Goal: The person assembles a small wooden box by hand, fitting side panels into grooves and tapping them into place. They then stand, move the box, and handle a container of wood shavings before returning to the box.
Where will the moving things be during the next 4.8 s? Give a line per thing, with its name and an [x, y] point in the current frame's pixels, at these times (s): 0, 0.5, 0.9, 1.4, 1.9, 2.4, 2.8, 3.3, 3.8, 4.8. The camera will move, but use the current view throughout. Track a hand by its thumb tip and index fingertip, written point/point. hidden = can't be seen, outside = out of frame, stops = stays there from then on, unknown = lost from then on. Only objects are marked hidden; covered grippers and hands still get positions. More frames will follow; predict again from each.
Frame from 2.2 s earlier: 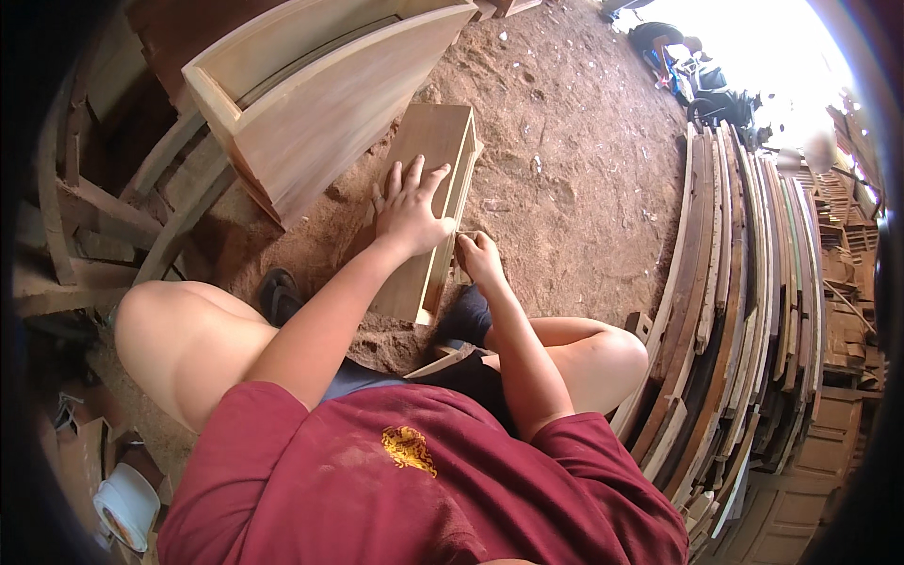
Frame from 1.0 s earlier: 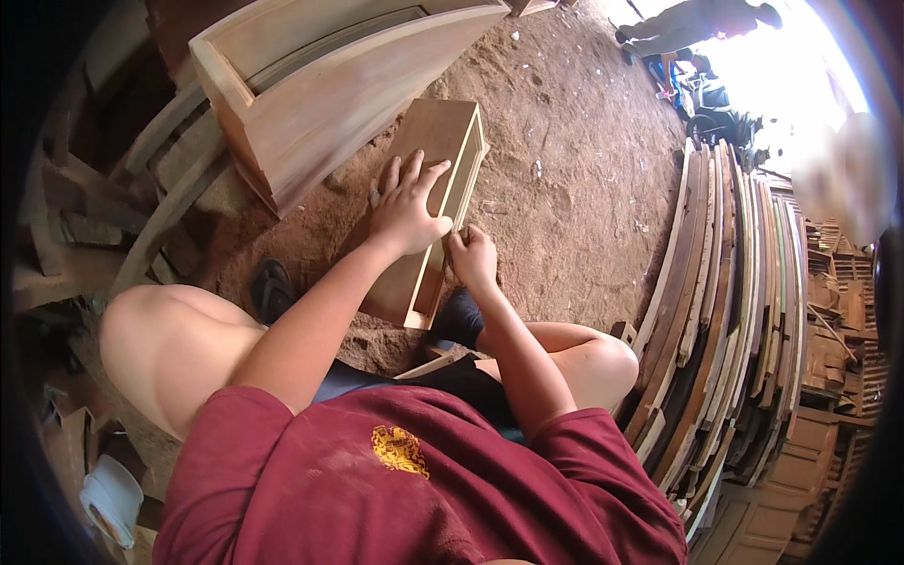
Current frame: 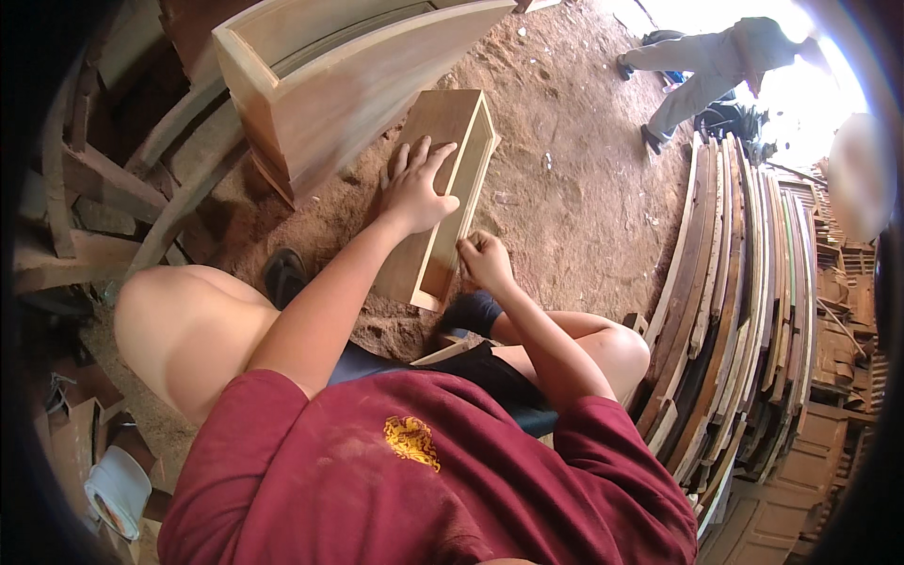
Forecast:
small open wooden box frame: [439, 199] [435, 200] [421, 192] [432, 204] [438, 193] [441, 182] stops
folded sandpaper: [465, 247] [467, 213] [458, 208] [478, 217] [514, 219] [487, 261] [475, 260] [481, 259] [481, 267] [491, 132]
left hand: [448, 201]/[450, 144] [445, 202]/[449, 144] [420, 186]/[412, 135] [414, 195]/[400, 146] [419, 175]/[402, 137] [425, 161]/[408, 124] [428, 162]/[411, 124] [429, 162]/[414, 121] [432, 162]/[413, 126] [429, 170]/[405, 147]
right hand: [462, 243]/[470, 256] [464, 208]/[472, 223] [474, 189]/[468, 195] [497, 193]/[487, 193] [521, 197]/[509, 202] [483, 263]/[488, 264] [476, 270]/[485, 270] [479, 264]/[483, 257] [480, 252]/[486, 255] [497, 113]/[492, 124]

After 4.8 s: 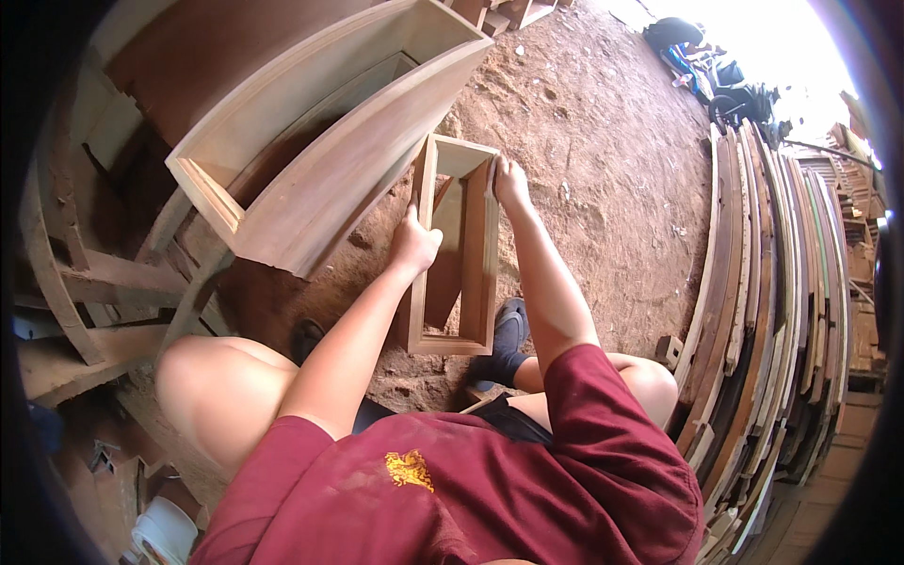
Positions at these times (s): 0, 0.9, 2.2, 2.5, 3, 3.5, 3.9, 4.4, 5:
small open wooden box frame: [453, 244] [429, 229] [438, 227] [439, 228] [420, 214] [423, 215] [440, 226] [458, 225] [444, 231]
folded sandpaper: [496, 175] [610, 246] [637, 210] [633, 206] [632, 205] [631, 204] [631, 210] [643, 224] [589, 213]
left hand: [433, 233]/[407, 208] [469, 266]/[451, 251] [452, 250]/[412, 206] [467, 293]/[433, 224] [424, 266]/[392, 196] [423, 260]/[406, 198] [455, 292]/[436, 222] [477, 288]/[435, 229] [446, 271]/[428, 253]
right hand: [499, 154]/[496, 166] [608, 230]/[602, 231] [617, 182]/[621, 191] [616, 183]/[614, 195] [613, 183]/[612, 195] [619, 179]/[616, 192] [612, 187]/[614, 191] [618, 204]/[626, 211] [572, 199]/[567, 198]

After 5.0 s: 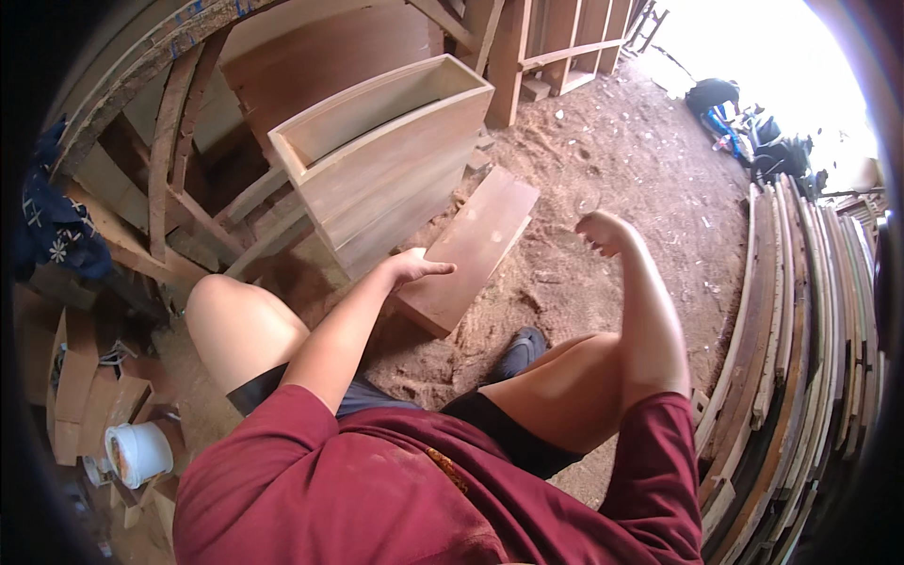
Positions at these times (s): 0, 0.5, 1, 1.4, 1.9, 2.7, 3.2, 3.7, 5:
small open wooden box frame: [468, 250] [458, 246] [447, 235] [432, 238] [430, 242] stops
folded sandpaper: [596, 243] [511, 284] [518, 312] [517, 324] [515, 320] hidden hidden hidden hidden
small reddish wooden box: [431, 325] [431, 325] [491, 269] [489, 278] [495, 281] [470, 284] stops
left hand: [456, 270]/[450, 263] [438, 272]/[427, 254] [443, 273]/[430, 258] [431, 286]/[421, 276] [425, 281]/[418, 261] [417, 272]/[412, 261] [239, 342]/[224, 337] [265, 286]/[254, 284] [409, 304]/[404, 295]
right hand: [579, 229]/[577, 230] [505, 258]/[506, 275] [520, 278]/[513, 286] [521, 287]/[519, 304] [517, 286]/[513, 299] [512, 262]/[521, 263] [475, 214]/[480, 215] [535, 221]/[538, 220] [459, 222]/[460, 225]

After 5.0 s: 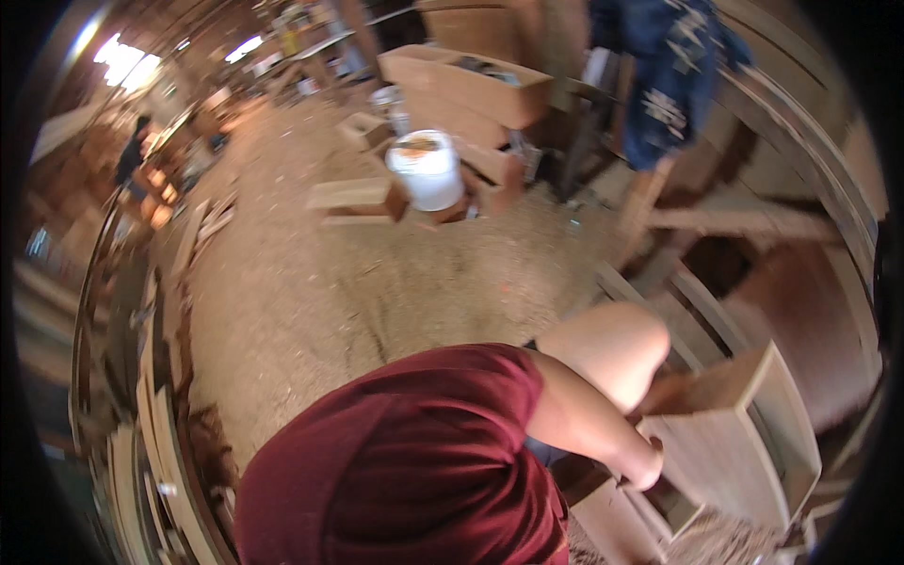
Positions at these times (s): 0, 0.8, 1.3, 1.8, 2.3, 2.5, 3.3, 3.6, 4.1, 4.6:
left hand: [612, 486]/[620, 477] [618, 473]/[621, 468] [624, 475]/[628, 469] [598, 499]/[606, 490] [580, 508]/[605, 510] [577, 503]/[595, 503] [551, 469]/[534, 468] [252, 538]/[248, 534] [232, 523]/[255, 564] [172, 428]/[194, 435]
right hand: [678, 504]/[675, 503] [684, 432]/[682, 434] [693, 444]/[691, 446] [668, 561]/[666, 563] [639, 559]/[638, 557] [631, 557]/[628, 560] outside outside outside [425, 549]/[486, 563]

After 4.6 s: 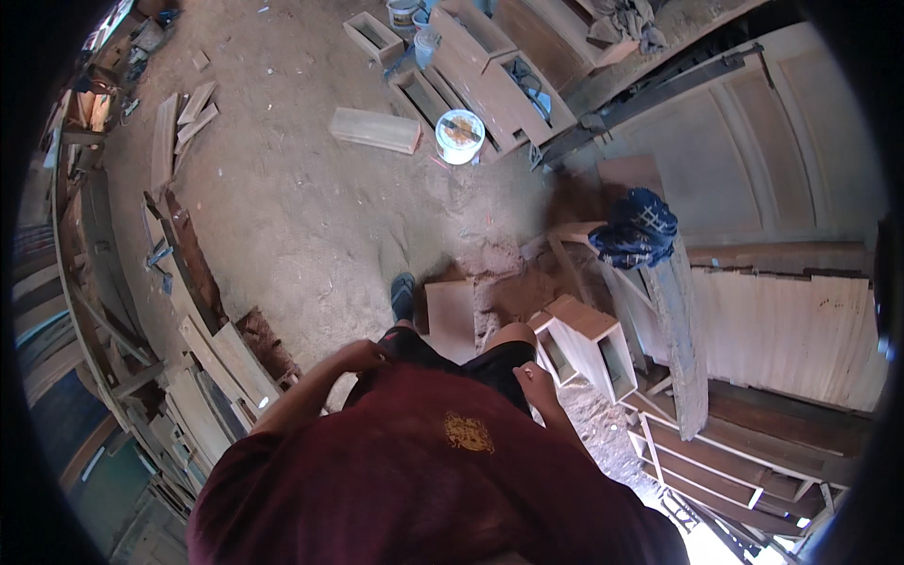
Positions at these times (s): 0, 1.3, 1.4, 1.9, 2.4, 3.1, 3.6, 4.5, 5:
pale wooden drawer box: [373, 38] [373, 38] [373, 38] [373, 38] [373, 38] [379, 41] [351, 46] [352, 188] [363, 156]
left hand: [387, 363]/[387, 359] [338, 326]/[335, 328] [309, 309]/[308, 311] [285, 230]/[292, 238] [388, 130]/[399, 128] [389, 118]/[393, 112] [400, 126]/[407, 128] [334, 191]/[351, 197] [348, 162]/[363, 164]
right hand: [515, 372]/[522, 375] [514, 228]/[518, 236] [501, 219]/[504, 226] [452, 172]/[459, 174] [404, 123]/[415, 125] [379, 58]/[389, 51] [365, 37]/[365, 44] [411, 208]/[415, 198] [513, 271]/[514, 271]

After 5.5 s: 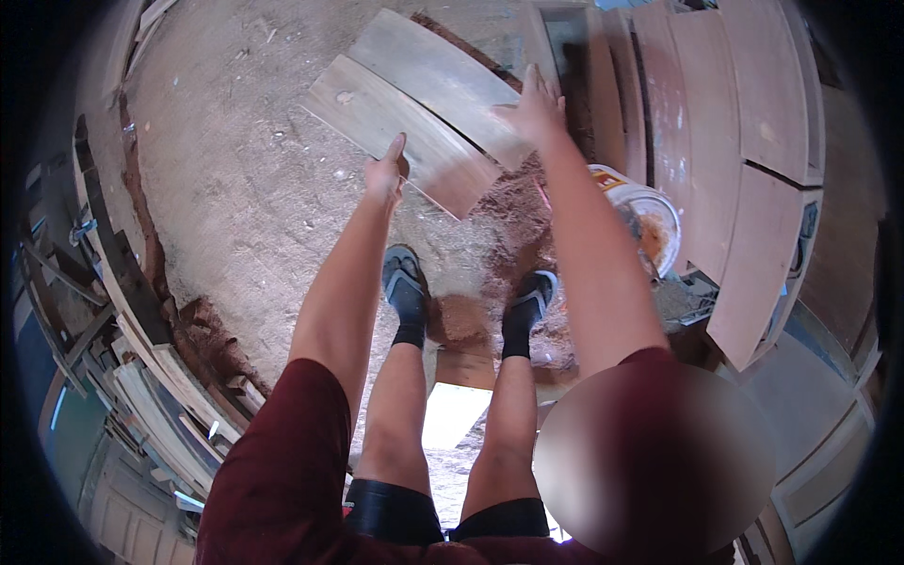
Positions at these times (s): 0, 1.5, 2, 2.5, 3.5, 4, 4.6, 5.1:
pale wooden drawer box: [400, 137] [399, 114] stops
curved-front wooden drawer box: [441, 88] [488, 104] stops
stained white bucket lid: [644, 234] [644, 234] [644, 234] [636, 238] [641, 239] [668, 262] [672, 256] [662, 269]
putty knife: [634, 234] [624, 232] [652, 308] [605, 283] [617, 254] [649, 300] [650, 287] [620, 280]
left hand: [400, 138]/[394, 144] [482, 327]/[462, 299] [605, 237]/[573, 180] [582, 204]/[565, 180] [590, 208]/[566, 184] [607, 227]/[594, 223] [607, 219]/[590, 216] [609, 227]/[591, 224]
right hand: [497, 113]/[532, 71] [613, 262]/[634, 243] [635, 299]/[634, 293] [599, 291]/[584, 297] [611, 260]/[595, 266] [641, 294]/[627, 300] [629, 289]/[637, 262] [606, 285]/[615, 259]

